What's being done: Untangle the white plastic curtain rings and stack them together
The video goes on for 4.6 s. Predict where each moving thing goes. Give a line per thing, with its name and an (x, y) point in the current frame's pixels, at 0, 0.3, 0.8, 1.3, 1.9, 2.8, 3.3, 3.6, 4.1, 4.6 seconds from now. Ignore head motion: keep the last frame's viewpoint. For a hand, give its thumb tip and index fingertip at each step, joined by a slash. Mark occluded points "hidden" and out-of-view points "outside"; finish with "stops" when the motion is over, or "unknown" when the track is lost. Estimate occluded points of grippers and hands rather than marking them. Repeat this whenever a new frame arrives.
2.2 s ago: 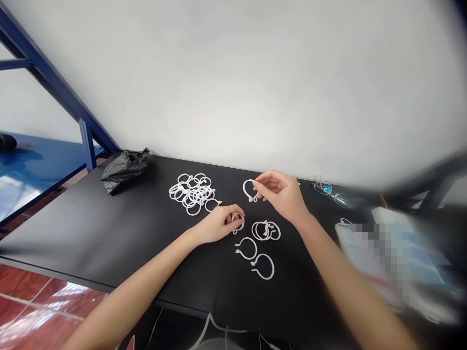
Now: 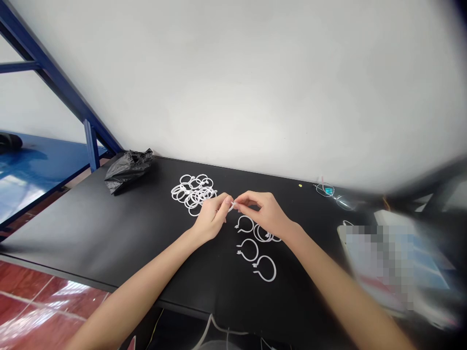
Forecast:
white plastic curtain ring: (228, 207) (225, 205) (213, 202) (214, 204) hidden hidden hidden hidden hidden hidden
white plastic curtain ring: (245, 224) (245, 224) (245, 224) (245, 220) (240, 205) (237, 204) (215, 201) (215, 203) hidden hidden
left hand: (231, 197)/(232, 211) (238, 203)/(232, 211) (221, 201)/(212, 196) (221, 199)/(215, 195) (247, 215)/(243, 195) (244, 211)/(244, 200) (217, 205)/(217, 193) (218, 206)/(215, 196) (239, 217)/(241, 207) (249, 234)/(247, 238)
right hand: (235, 206)/(234, 208) (234, 204)/(234, 206) (246, 213)/(246, 211) (248, 214)/(250, 218) (243, 200)/(244, 204) (245, 201)/(241, 204) (252, 193)/(247, 188) (252, 193)/(247, 189) (263, 216)/(257, 217) (259, 223)/(257, 221)

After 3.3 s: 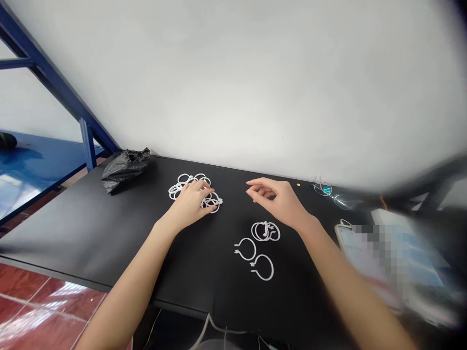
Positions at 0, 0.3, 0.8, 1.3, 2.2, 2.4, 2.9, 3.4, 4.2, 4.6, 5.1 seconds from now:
white plastic curtain ring: (246, 249) (246, 249) (246, 249) (244, 243) (222, 203) (228, 197) (224, 200) (222, 200) (219, 197) (206, 195) hidden
left hand: (215, 204)/(215, 192) (216, 205)/(213, 195) (237, 216)/(238, 206) (247, 233)/(245, 237) (230, 195)/(220, 197) (233, 196)/(222, 201) (234, 201)/(232, 192) (228, 198)/(232, 197) (229, 199)/(230, 192) (218, 195)/(218, 184) (216, 193)/(217, 191)
right hand: (250, 192)/(245, 187) (249, 192)/(245, 189) (260, 215)/(255, 216) (257, 222)/(255, 220) (241, 214)/(240, 212) (235, 206)/(230, 202) (233, 198)/(232, 207) (233, 204)/(229, 206) (235, 200)/(230, 190) (263, 179)/(258, 174) (260, 277)/(257, 265)

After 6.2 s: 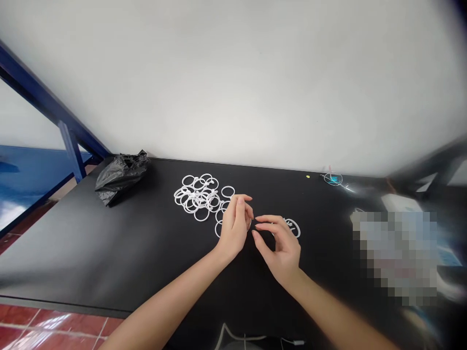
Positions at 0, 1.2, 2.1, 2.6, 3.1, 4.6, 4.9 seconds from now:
white plastic curtain ring: (247, 220) (262, 229) (256, 233) (222, 205) hidden hidden hidden
white plastic curtain ring: (279, 230) (279, 230) (279, 230) (279, 230) (280, 230) (257, 231) (256, 232)
left hand: (242, 196)/(252, 202) (274, 233)/(261, 228) (251, 229)/(249, 237) (237, 205)/(230, 201) (257, 217)/(254, 213) (259, 224)/(257, 240) (259, 223)/(257, 242)
right hand: (255, 231)/(254, 227) (274, 226)/(272, 216) (260, 235)/(262, 238) (277, 215)/(277, 213) (280, 239)/(276, 218) (264, 239)/(260, 231) (265, 238)/(259, 233)

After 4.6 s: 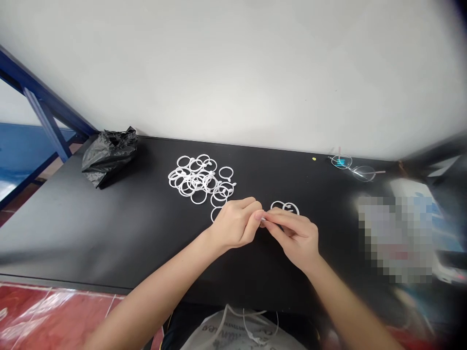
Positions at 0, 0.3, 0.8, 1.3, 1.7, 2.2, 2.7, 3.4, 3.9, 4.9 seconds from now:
white plastic curtain ring: (258, 218) (257, 219) (223, 197) hidden hidden hidden hidden hidden hidden hidden
white plastic curtain ring: (279, 209) (279, 209) (279, 209) (274, 204) (269, 206) (265, 203) stops
white plastic curtain ring: (290, 211) (290, 211) (290, 211) (279, 204) (279, 205) (273, 211) (275, 209) (282, 212) stops
left hand: (260, 210)/(257, 225) (260, 209)/(257, 227) (238, 185)/(233, 192) (269, 207)/(269, 194) (270, 204)/(274, 203) (266, 199)/(269, 195) (268, 201)/(267, 192) (265, 199)/(266, 192) (268, 203)/(271, 196) (277, 212)/(272, 199)
right hand: (265, 225)/(261, 218) (266, 224)/(260, 219) (274, 219)/(275, 198) (273, 213)/(274, 196) (271, 217)/(273, 197) (279, 214)/(277, 201) (275, 215)/(278, 194) (283, 201)/(282, 203) (284, 209)/(280, 202) (285, 209)/(281, 202)

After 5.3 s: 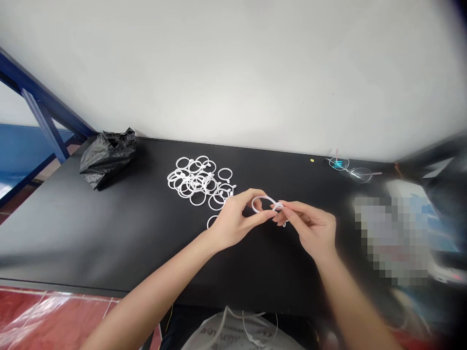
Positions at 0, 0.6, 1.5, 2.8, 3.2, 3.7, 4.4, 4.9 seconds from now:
white plastic curtain ring: (264, 205) (245, 194) (235, 195) (234, 195) hidden hidden hidden hidden
white plastic curtain ring: (281, 213) (281, 213) (264, 210) (269, 206) (269, 205) (268, 201) stops
left hand: (274, 211)/(269, 201) (253, 197)/(249, 186) (245, 194)/(250, 189) (268, 217)/(272, 200) (271, 216)/(276, 195) (270, 212)/(276, 190) (270, 213)/(276, 191) (270, 212)/(277, 185)
right hand: (284, 209)/(279, 204) (280, 211)/(280, 199) (268, 218)/(260, 207) (275, 213)/(273, 201) (279, 208)/(279, 201) (284, 206)/(280, 201) stops

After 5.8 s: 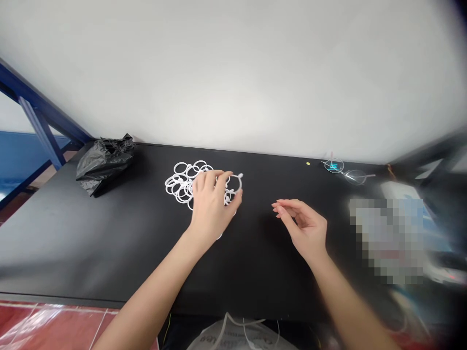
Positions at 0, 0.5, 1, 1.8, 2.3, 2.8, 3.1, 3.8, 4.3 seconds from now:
white plastic curtain ring: (233, 184) (226, 191) hidden hidden hidden hidden hidden hidden hidden
pile of white curtain rings: (197, 187) (197, 187) (205, 193) (241, 209) (261, 219) stops
left hand: (239, 189)/(235, 176) (234, 192)/(225, 185) (188, 172)/(184, 160) (248, 208)/(243, 190) (259, 205)/(254, 188) (251, 235)/(258, 205) (246, 218)/(254, 210) (249, 212)/(251, 211) (255, 201)/(251, 189)
right hand: (279, 210)/(277, 204) (280, 205)/(278, 201) (231, 233)/(240, 195) (235, 228)/(236, 188) (260, 231)/(261, 195) (265, 230)/(266, 203) (264, 224)/(261, 206) (277, 211)/(275, 202) (277, 210)/(278, 200)

